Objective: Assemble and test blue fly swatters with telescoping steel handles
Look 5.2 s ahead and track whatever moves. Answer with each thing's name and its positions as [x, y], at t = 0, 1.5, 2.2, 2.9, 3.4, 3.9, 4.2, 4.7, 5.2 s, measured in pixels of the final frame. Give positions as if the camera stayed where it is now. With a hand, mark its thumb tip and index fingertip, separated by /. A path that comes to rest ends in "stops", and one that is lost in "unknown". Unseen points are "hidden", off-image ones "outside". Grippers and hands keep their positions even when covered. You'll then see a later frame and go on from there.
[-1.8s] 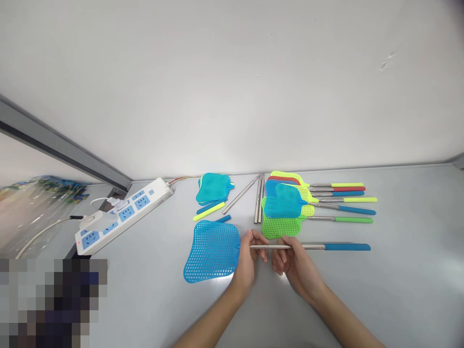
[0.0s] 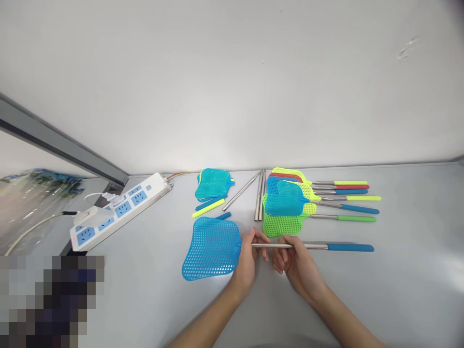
left hand: [253, 229]/[268, 242] [255, 229]/[270, 242] [253, 229]/[269, 242] [255, 228]/[270, 242] [254, 229]/[271, 243] [255, 229]/[272, 244] [256, 229]/[271, 243] [261, 237]/[272, 265] [263, 237]/[274, 268]
right hand: [286, 234]/[289, 259] [286, 234]/[289, 259] [285, 234]/[289, 259] [286, 234]/[289, 258] [285, 235]/[289, 259] [287, 234]/[289, 258] [287, 233]/[290, 256] [287, 239]/[295, 268] [288, 237]/[294, 268]

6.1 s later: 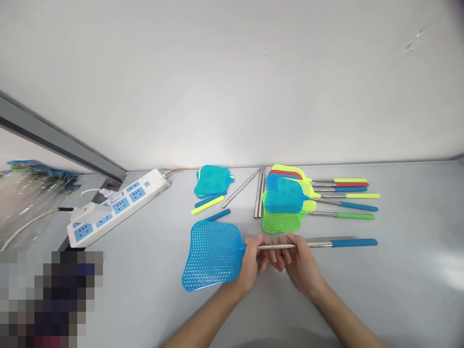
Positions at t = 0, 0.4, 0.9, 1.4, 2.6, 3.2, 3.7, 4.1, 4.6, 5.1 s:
left hand: [261, 235]/[275, 263] [260, 234]/[274, 260] [260, 233]/[273, 257] [264, 233]/[275, 258] [266, 234]/[268, 276] [266, 235]/[274, 274] [266, 235]/[274, 269] [266, 235]/[275, 269] [268, 236]/[276, 268] [271, 235]/[279, 268]

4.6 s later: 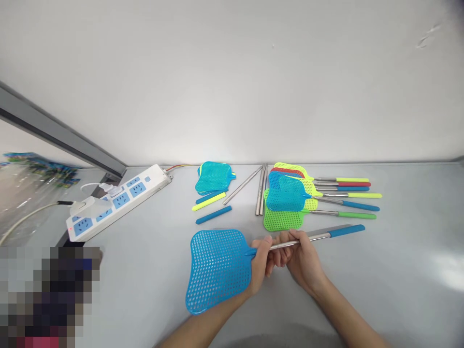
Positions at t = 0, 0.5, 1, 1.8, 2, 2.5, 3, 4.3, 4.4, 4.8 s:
left hand: [269, 234]/[277, 265] [272, 233]/[280, 266] [271, 233]/[278, 269] [273, 236]/[280, 266] [273, 236]/[279, 266] [273, 236]/[280, 266] [275, 236]/[280, 267] [275, 240]/[278, 275] stops

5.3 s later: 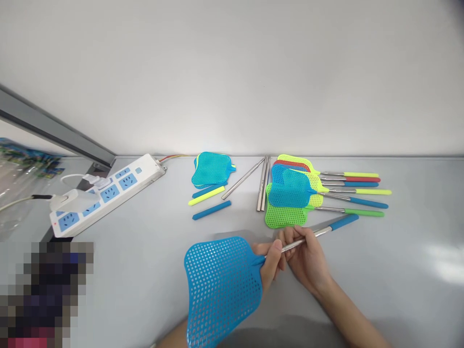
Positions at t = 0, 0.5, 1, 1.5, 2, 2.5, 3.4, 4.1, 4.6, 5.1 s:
blue fly swatter with steel handle: [284, 249] [283, 249] [285, 253] [278, 249] [268, 246] [276, 251] [268, 247] [269, 247] [272, 243] [275, 242]
left hand: [278, 239]/[281, 274] [278, 238]/[280, 276] [281, 243]/[282, 286] [271, 233]/[276, 272] [254, 226]/[264, 252] [265, 234]/[269, 272] [252, 230]/[258, 254] [260, 231]/[265, 264] [260, 227]/[268, 260] [266, 228]/[269, 259]
right hand: [294, 225]/[298, 249] [294, 226]/[298, 250] [292, 234]/[297, 263] [289, 229]/[294, 257] [281, 237]/[290, 263] [283, 238]/[290, 273] [279, 236]/[288, 257] [284, 237]/[292, 269] [281, 233]/[287, 261] [284, 231]/[290, 257]

